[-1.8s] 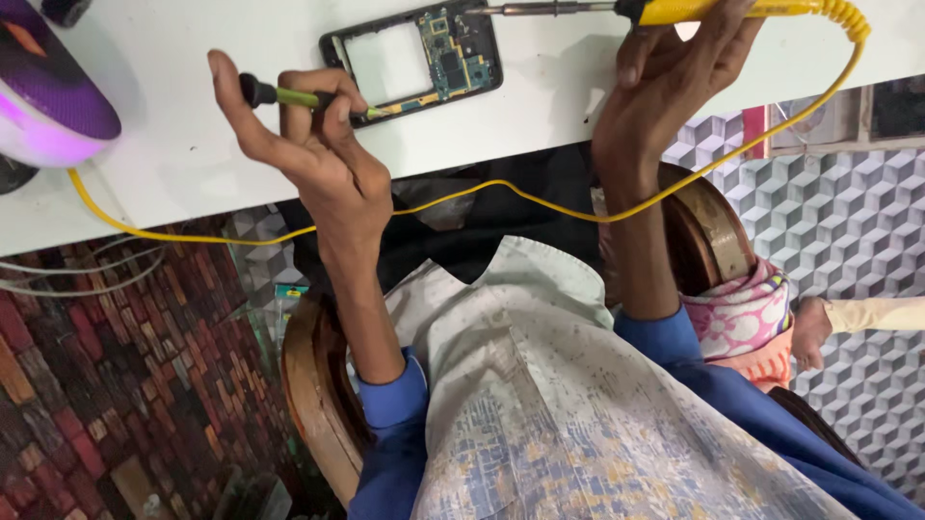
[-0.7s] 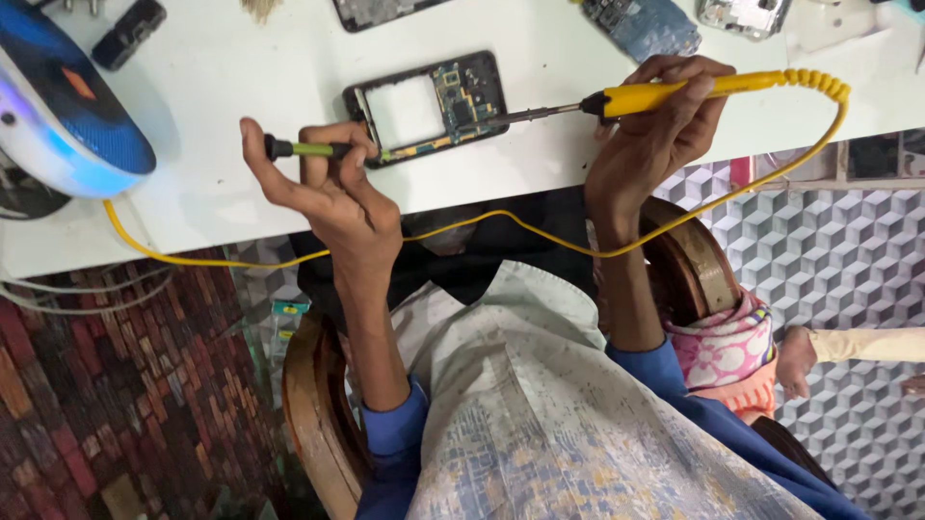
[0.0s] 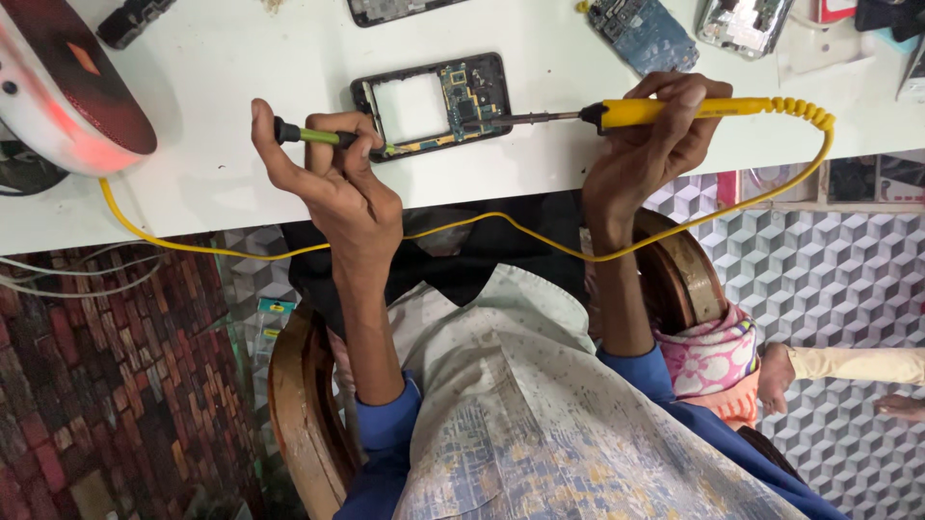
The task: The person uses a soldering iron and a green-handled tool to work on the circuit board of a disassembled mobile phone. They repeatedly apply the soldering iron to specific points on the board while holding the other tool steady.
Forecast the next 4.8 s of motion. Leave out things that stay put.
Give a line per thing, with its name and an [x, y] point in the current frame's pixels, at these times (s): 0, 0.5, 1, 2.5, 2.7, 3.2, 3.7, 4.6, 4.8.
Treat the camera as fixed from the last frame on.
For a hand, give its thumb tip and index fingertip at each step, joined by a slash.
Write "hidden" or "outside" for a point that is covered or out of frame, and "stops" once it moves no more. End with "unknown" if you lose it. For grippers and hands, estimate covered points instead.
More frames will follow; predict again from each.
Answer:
yellow soldering iron: [633, 113] [626, 108] [580, 152] [607, 260] [671, 248] [691, 136] [650, 121] [609, 147] [596, 158]
black phone frame with circuit board: [432, 105] [427, 105] [419, 106] [427, 113] [433, 108] [431, 97] [441, 107] [455, 102] [452, 108]
left hand: [352, 133]/[264, 117] [353, 132]/[267, 114] [351, 133]/[267, 115] [341, 131]/[252, 118] [346, 128]/[256, 109] [345, 123]/[262, 104] [357, 144]/[274, 118] stops
right hand: [698, 98]/[666, 98] [689, 88]/[662, 89] [603, 160]/[596, 134] [605, 284]/[603, 274] [693, 296]/[693, 255] [736, 166]/[737, 128] [713, 116]/[683, 115] [644, 142]/[651, 159] [610, 147]/[628, 166]

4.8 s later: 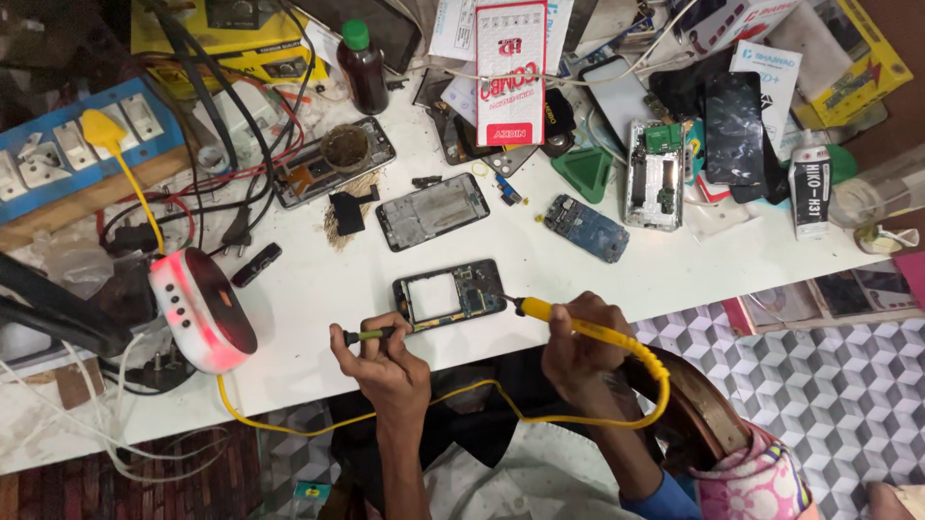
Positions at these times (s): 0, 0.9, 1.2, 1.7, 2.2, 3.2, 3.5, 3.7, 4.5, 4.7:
yellow soldering iron: [549, 312] [535, 321] [547, 313] [579, 290] [580, 284] [584, 281] [589, 285] [591, 284] [594, 292] [597, 291]
black phone frame with circuit board: [449, 295] [451, 301] [450, 303] [455, 307] [453, 308] stops
right hand: [556, 303]/[573, 314] [522, 318]/[539, 313] [552, 291]/[566, 315] [605, 267]/[598, 290] [606, 258]/[598, 283] [608, 257]/[599, 278] [618, 257]/[607, 282] [618, 262]/[605, 281] [623, 265]/[610, 289] [629, 269]/[610, 290]

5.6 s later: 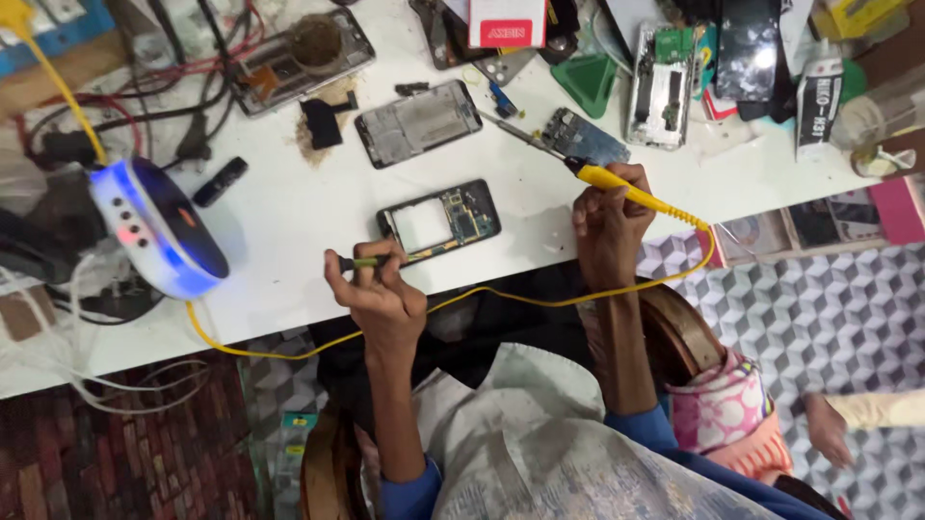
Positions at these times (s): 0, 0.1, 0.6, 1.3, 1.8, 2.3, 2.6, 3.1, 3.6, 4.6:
yellow soldering iron: [601, 178] [594, 184] [575, 193] [581, 193] [584, 202] [582, 202] [579, 203] [581, 210] [565, 208] [569, 213]
left hand: [386, 261]/[332, 254] [381, 257]/[327, 247] [385, 250]/[334, 240] [386, 250]/[332, 235] [385, 256]/[331, 236] [382, 262]/[329, 245] [384, 259]/[331, 244] [381, 257]/[324, 243] [385, 259]/[328, 248] [381, 252]/[324, 237]
right hand: [628, 181]/[610, 174] [628, 181]/[607, 181] [599, 170]/[591, 193] [601, 165]/[593, 188] [588, 178]/[597, 208] [591, 179]/[596, 211] [593, 178]/[596, 203] [573, 203]/[591, 207] [579, 201]/[585, 216] [580, 195]/[585, 223]

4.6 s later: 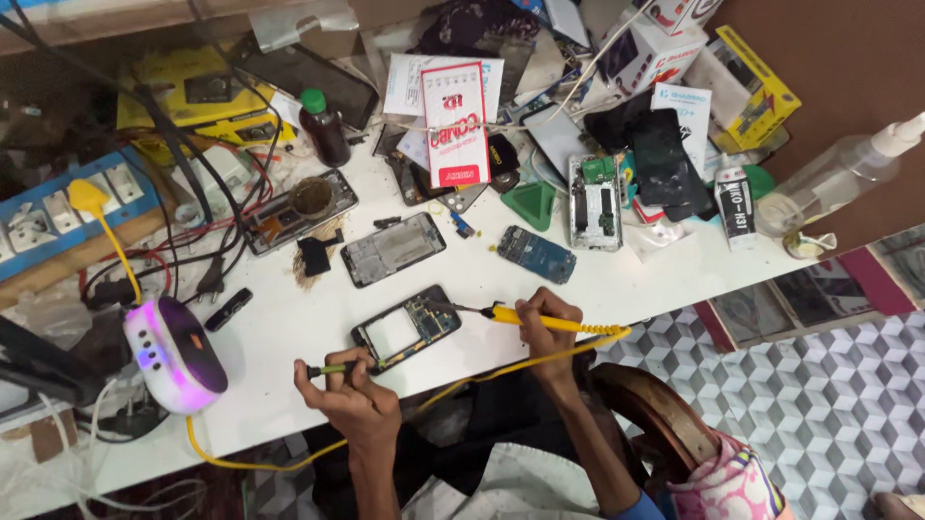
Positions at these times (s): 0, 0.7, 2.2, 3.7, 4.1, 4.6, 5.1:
yellow soldering iron: [515, 316] [516, 326] [514, 346] [530, 297] [514, 302] stops
green-handled screwdriver: [335, 368] [333, 379] [335, 378] [347, 385] stops
black phone frame with circuit board: [406, 329] [393, 339] [385, 335] [401, 336] stops
left hand: [354, 368]/[300, 358] [352, 372]/[298, 366] [350, 372]/[310, 369] [359, 380]/[322, 372] stops
right hand: [521, 299]/[530, 323] [513, 315]/[521, 320] [519, 326]/[527, 344] [537, 282]/[534, 289] [514, 283]/[522, 300] stops

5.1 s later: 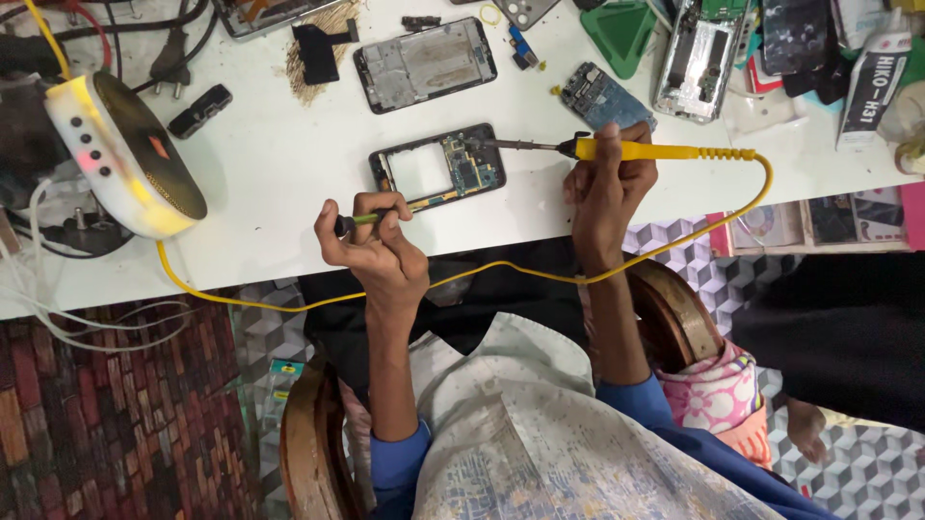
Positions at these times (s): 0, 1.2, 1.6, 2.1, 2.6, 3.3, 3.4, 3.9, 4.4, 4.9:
yellow soldering iron: [598, 149] outside outside outside [616, 150] [583, 174] [581, 171] [575, 168] [572, 163] [565, 167]
green-handled screwdriver: [367, 218] [346, 225] [344, 223] [342, 222] stops
black phone frame with circuit board: [438, 169] [429, 168] [428, 168] [426, 168] [423, 161] [417, 168] stops
left hand: [385, 211]/[340, 200] [370, 219]/[306, 206] [364, 216]/[303, 206] [365, 215]/[299, 201] [359, 211]/[291, 207] [365, 210]/[303, 212] [365, 210]/[299, 208] [364, 207]/[295, 199] stops
right hand: [611, 125]/[608, 154] outside outside outside [662, 137]/[618, 136] [614, 160]/[580, 165] [615, 157]/[580, 162] [605, 147]/[572, 154] [601, 144]/[568, 154] [589, 150]/[563, 156]

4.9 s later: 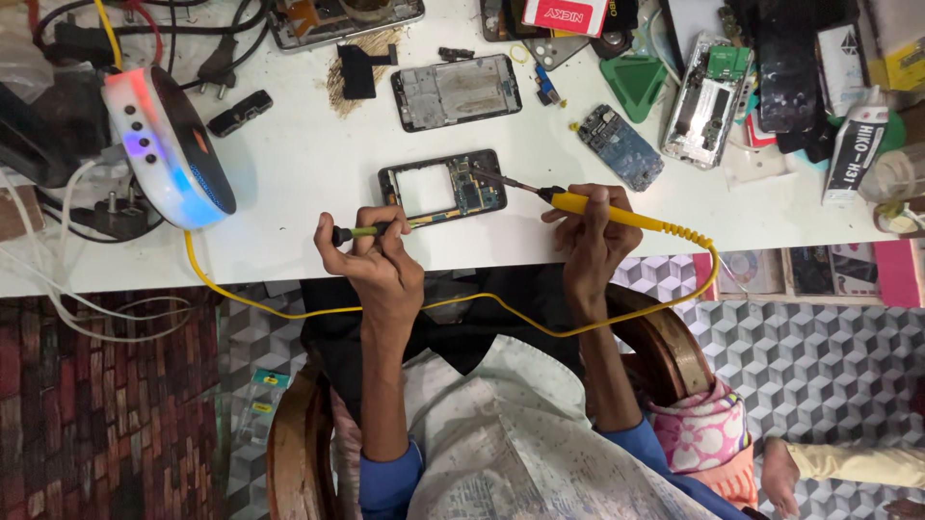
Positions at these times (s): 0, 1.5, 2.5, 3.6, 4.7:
yellow soldering iron: [578, 204] [507, 94] [548, 134] [588, 21] [486, 50]
black phone frame with circuit board: [442, 189] [445, 193] [451, 198] [453, 192] [460, 196]
right hand: [603, 190]/[576, 193] [478, 103]/[493, 113] [515, 113]/[526, 130] [600, 34]/[601, 21] [479, 60]/[467, 37]

